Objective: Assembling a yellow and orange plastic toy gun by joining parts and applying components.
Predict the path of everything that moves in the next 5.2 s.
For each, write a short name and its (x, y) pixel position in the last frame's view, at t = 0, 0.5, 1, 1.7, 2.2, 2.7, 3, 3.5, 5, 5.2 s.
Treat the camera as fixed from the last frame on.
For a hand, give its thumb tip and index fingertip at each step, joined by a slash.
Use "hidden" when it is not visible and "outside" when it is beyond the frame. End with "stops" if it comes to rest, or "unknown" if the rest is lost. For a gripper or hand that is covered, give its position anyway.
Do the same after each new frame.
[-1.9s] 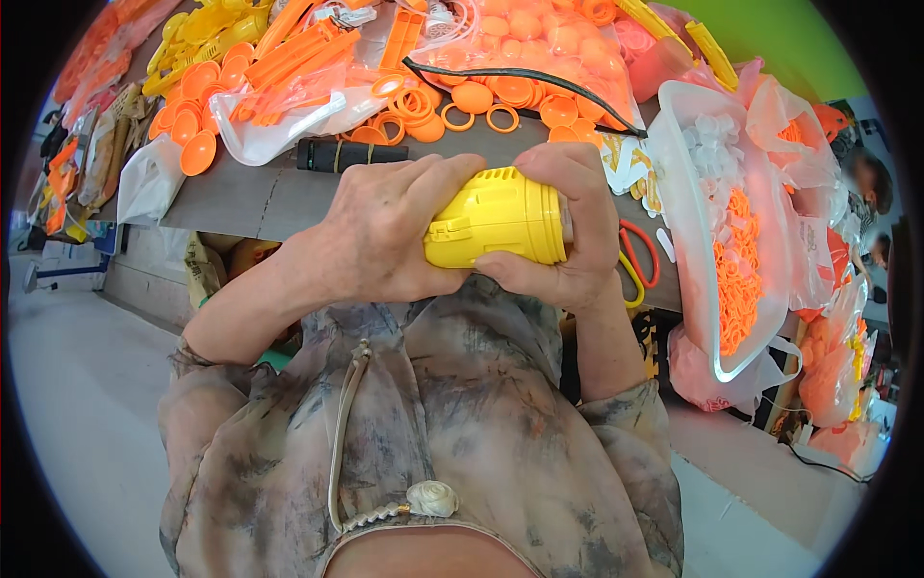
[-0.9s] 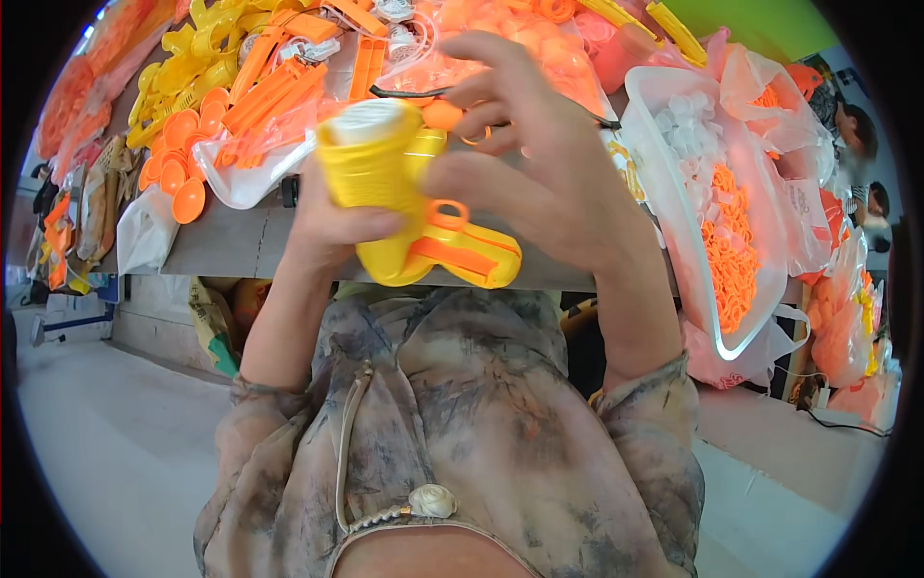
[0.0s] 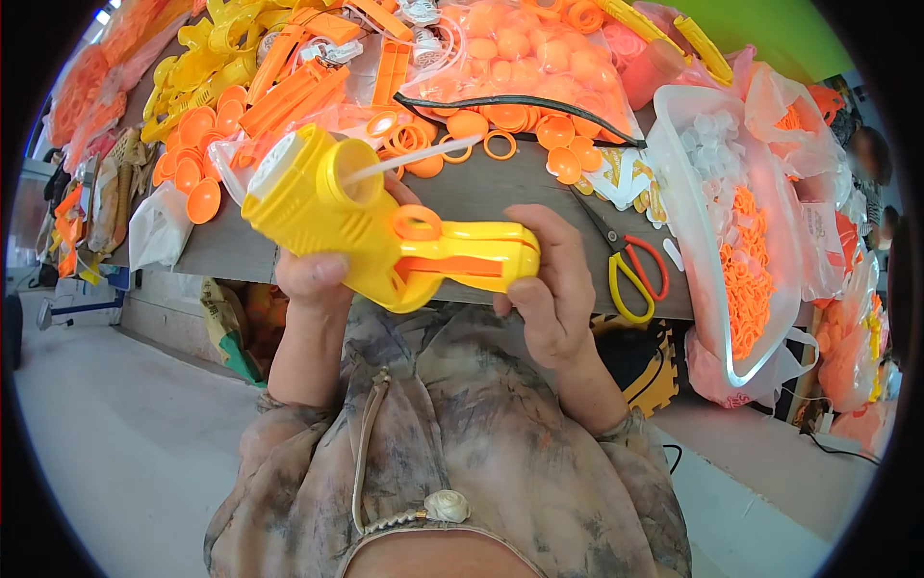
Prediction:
yellow toy bubble gun body: (346, 224) (330, 262) (346, 239) (348, 206) (347, 191) (347, 226) (357, 270) (372, 292) (416, 287) (427, 311)
small orange dome cap: (563, 166) (563, 166) (563, 166) (572, 162) (526, 204) (506, 251) (503, 325) (505, 364) hidden hidden
small thin orange ring: (500, 144) (500, 144) (500, 144) (500, 144) (500, 144) (500, 144) (500, 144) (497, 148) (485, 276) (498, 304)
left hand: (333, 260)/(355, 139) (299, 323)/(347, 160) (286, 257)/(370, 176) (312, 208)/(354, 136) (317, 181)/(338, 127) (318, 225)/(353, 153) (336, 290)/(385, 211) (356, 330)/(396, 218) (445, 346)/(426, 234) (454, 368)/(433, 260)
right hand: (508, 294)/(516, 215) (464, 395)/(486, 302) (450, 367)/(460, 267) (593, 176)/(573, 166) (533, 206)/(517, 179) (518, 251)/(497, 215) (508, 346)/(487, 296) (492, 165)/(498, 153) (479, 308)/(489, 231) (491, 325)/(505, 271)

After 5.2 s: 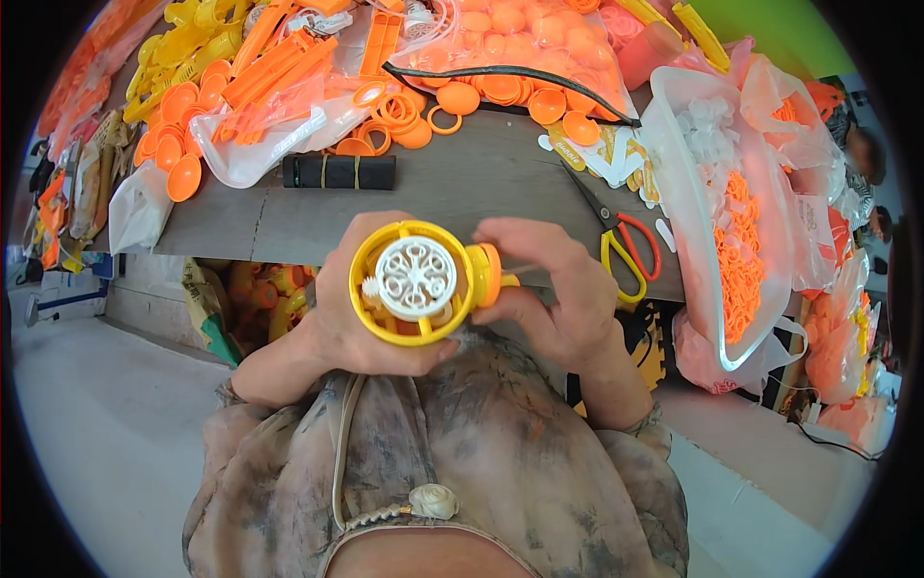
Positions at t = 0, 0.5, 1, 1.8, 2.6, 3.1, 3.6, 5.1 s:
yellow toy bubble gun body: (413, 285) (436, 345) (418, 290) (401, 255) (423, 231) (471, 251) (453, 273) (424, 321)
small orange dome cap: hidden hidden hidden (501, 314) (525, 337) hidden hidden (499, 394)
small thin orange ring: (489, 275) (502, 347) (489, 282) (443, 221) (476, 189) hidden hidden (466, 314)
wide orange nozzle ring: hidden hidden hidden outside (506, 85) (491, 195) (482, 222) (431, 259)
left hand: (442, 345)/(420, 230) (452, 399)/(452, 290) (429, 356)/(431, 215) (401, 273)/(417, 198) (412, 232)/(458, 137) (496, 305)/(475, 138) (480, 325)/(495, 162) (434, 336)/(445, 225)
right hand: (480, 299)/(497, 241) (478, 375)/(500, 345) (466, 324)/(488, 264) outside (536, 85)/(519, 78) (514, 204)/(488, 151) (513, 304)/(447, 172) (475, 292)/(439, 254)

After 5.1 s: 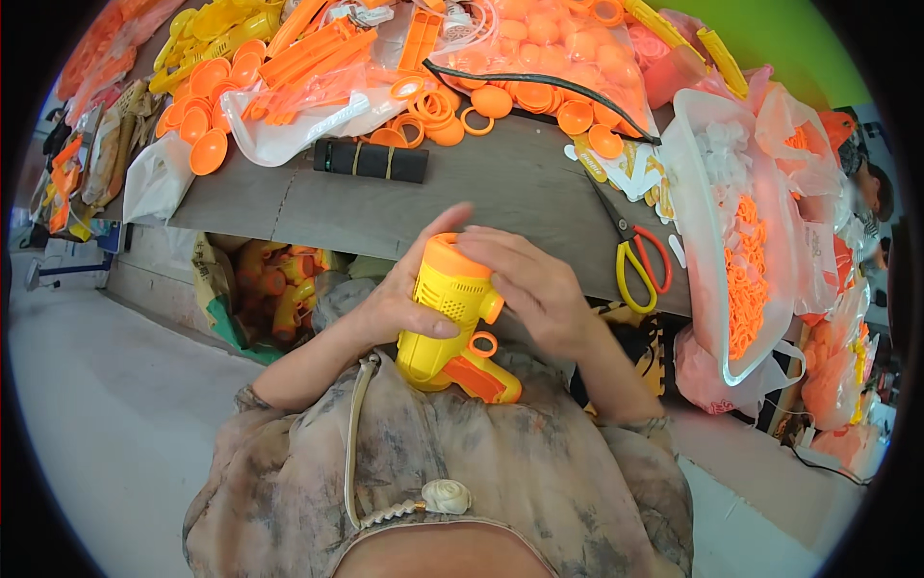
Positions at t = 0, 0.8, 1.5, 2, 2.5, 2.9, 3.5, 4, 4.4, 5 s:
yellow toy bubble gun body: (445, 315) (444, 337) (455, 337) (468, 325) (511, 220) (510, 291) (481, 224) (514, 213) (528, 209) (516, 251)
small orange dome cap: (514, 392) hidden hidden hidden hidden hidden (388, 316) (428, 294) (426, 282) hidden
small thin orange ring: (494, 308) hidden hidden hidden (564, 272) (554, 339) (519, 288) (544, 271) (550, 271) (540, 318)
wide orange nozzle ring: (458, 254) (457, 287) (469, 291) (485, 278) (617, 216) (617, 279) (585, 235) (600, 234) (605, 249) (616, 283)
large orange round cap: (208, 152) (208, 152) (208, 152) (208, 152) (208, 152) (208, 152) (208, 152) (213, 152) (186, 129) (417, 232)
left hand: (455, 329)/(471, 224) (457, 353)/(463, 266) (471, 361)/(474, 271) (494, 353)/(498, 235) (469, 266)/(468, 176) (465, 321)/(455, 233) (447, 240)/(438, 172) (206, 151)/(191, 151) (179, 134)/(176, 134) (440, 257)/(446, 172)
right hand: (498, 289)/(468, 249) (466, 332)/(476, 285) (469, 339)/(485, 291) (497, 334)/(517, 272) (603, 224)/(588, 177) (619, 300)/(588, 243) (589, 239)/(567, 202) (605, 223)/(583, 201) (621, 229)/(594, 206) (593, 308)/(602, 240)

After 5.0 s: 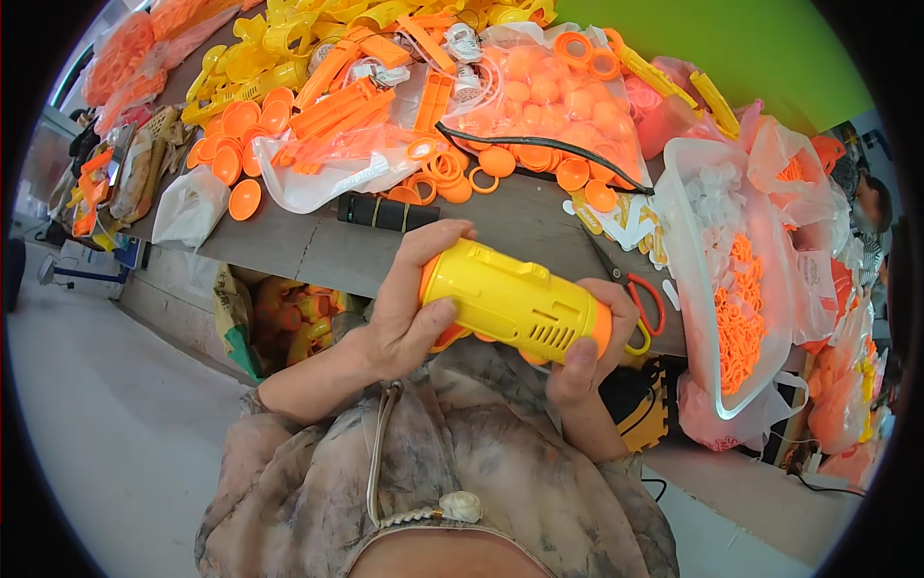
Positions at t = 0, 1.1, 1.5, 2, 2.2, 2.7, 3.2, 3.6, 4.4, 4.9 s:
yellow toy bubble gun body: (513, 301) (438, 318) (447, 325) (437, 337) (476, 284) (513, 250) (511, 250) (513, 273) (508, 270) (506, 268)
small orange dome cap: hidden hidden hidden hidden (385, 361) (427, 320) (440, 321) (468, 353) (473, 360) (461, 357)
small thin orange ring: (533, 358) hidden hidden hidden (495, 333) (532, 297) (542, 296) (555, 303) stops
wide orange nozzle ring: (601, 328) (503, 266) (491, 279) (511, 310) (552, 288) (583, 258) (590, 253) (584, 251) (572, 240) hidden
large orange round cap: (429, 282) (384, 357) (417, 364) (377, 351) (421, 278) (457, 233) (442, 246) (445, 295) hidden hidden
orange top rail piece: hidden hidden hidden hidden hidden hidden (439, 192) (488, 238) (505, 233) (513, 237)
left hand: (447, 304)/(455, 231) (413, 208)/(445, 230) (436, 265)/(470, 273) (423, 253)/(432, 244) (306, 189)/(305, 187) (316, 161)/(306, 155) (416, 205)/(424, 176) (466, 252)/(497, 234) (510, 304)/(498, 229) (506, 295)/(500, 240)
right hand: (581, 350)/(592, 290) (541, 289)/(545, 267) (480, 328)/(504, 292) (485, 338)/(482, 277) (519, 296)/(518, 261) (564, 241)/(559, 230) (557, 242)/(568, 223) (553, 243)/(564, 227) (549, 225)/(546, 223) (521, 310)/(523, 230)

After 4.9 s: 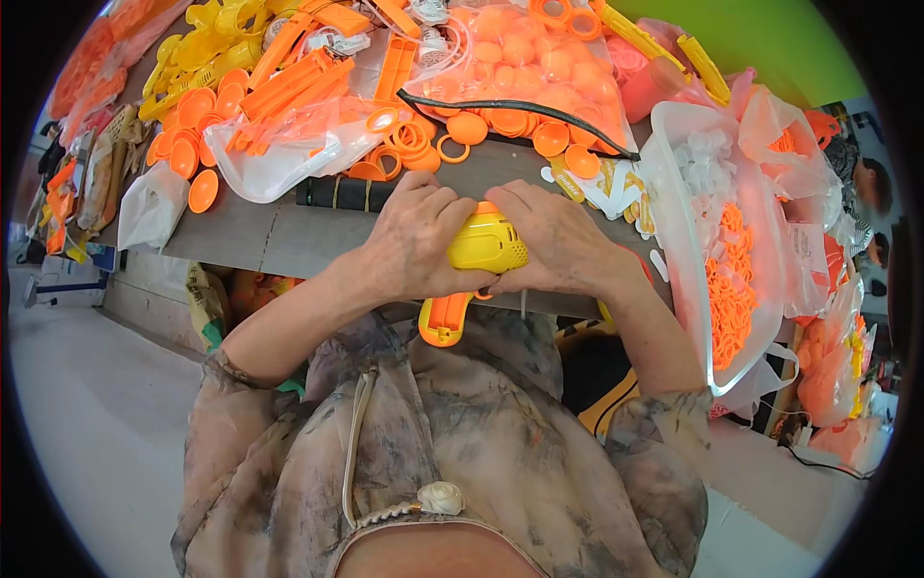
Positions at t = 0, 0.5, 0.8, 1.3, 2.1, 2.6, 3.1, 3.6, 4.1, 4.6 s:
yellow toy bubble gun body: (479, 243) (482, 238) (494, 233) (503, 232) (502, 232) (501, 232) (499, 232) (502, 230) (492, 231) (488, 233)
small orange dome cap: (436, 341) (428, 332) (442, 328) stops
orange top rail piece: (485, 210) (494, 205) (502, 204) (502, 200) (501, 199) (501, 199) (500, 199) (503, 198) (498, 199) (495, 205)
right hand: (498, 287)/(497, 201) (498, 281)/(504, 204) (524, 267)/(517, 190) (499, 134)/(503, 109) (476, 49)/(472, 45) (452, 61)/(459, 51) (486, 58)/(490, 51) (547, 209)/(544, 205) (504, 233)/(505, 225) (508, 241)/(501, 231)

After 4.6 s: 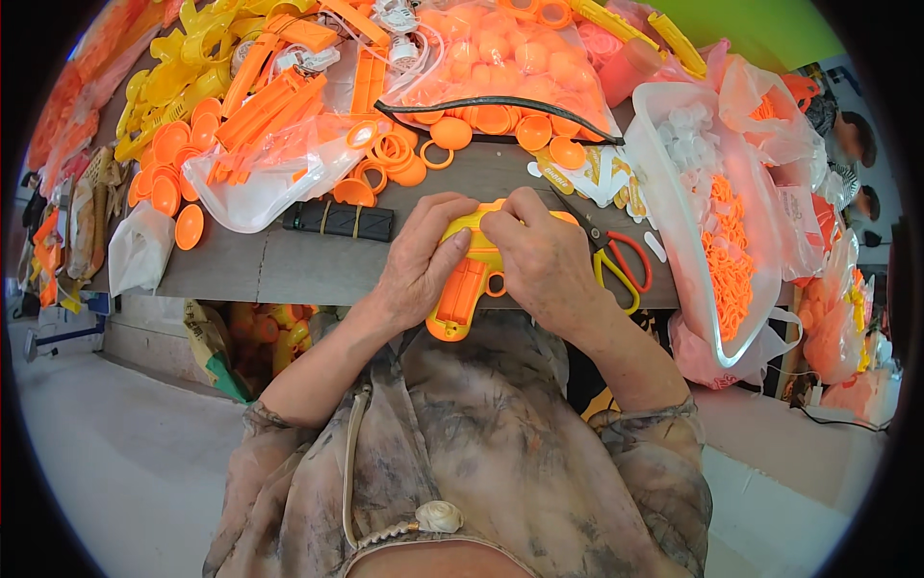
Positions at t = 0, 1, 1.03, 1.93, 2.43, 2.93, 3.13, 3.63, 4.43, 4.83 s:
yellow toy bubble gun body: (484, 236) (514, 239) stops
wide orange nozzle ring: (566, 221) (577, 242) (577, 242) (577, 242) (577, 242) (577, 242) (577, 242) (577, 242) (577, 242) (575, 253)
orange oval trim piece: (478, 240) (504, 241) (504, 241) (504, 241) (504, 241) (504, 241) (504, 241) (504, 241) (504, 241) (496, 241)
yellow BUBBLE sticker: hidden hidden hidden (602, 172) (561, 183) (537, 238) (533, 242) (503, 267) (492, 311) (561, 233)
left hand: (465, 238)/(471, 207) (446, 278)/(437, 228) (447, 279)/(438, 229) (516, 215)/(515, 173) (551, 173)/(543, 170) (503, 266)/(515, 247) (501, 272)/(512, 252) (500, 325)/(512, 308) (481, 292)/(462, 294) (446, 261)/(448, 234)
right hand: (504, 240)/(495, 232) (583, 192)/(594, 184) (584, 192)/(597, 185) (610, 175)/(607, 165) (581, 188)/(564, 174) (598, 223)/(592, 215) (599, 227)/(594, 210) (523, 269)/(513, 271) (512, 324)/(520, 300) (574, 252)/(583, 227)

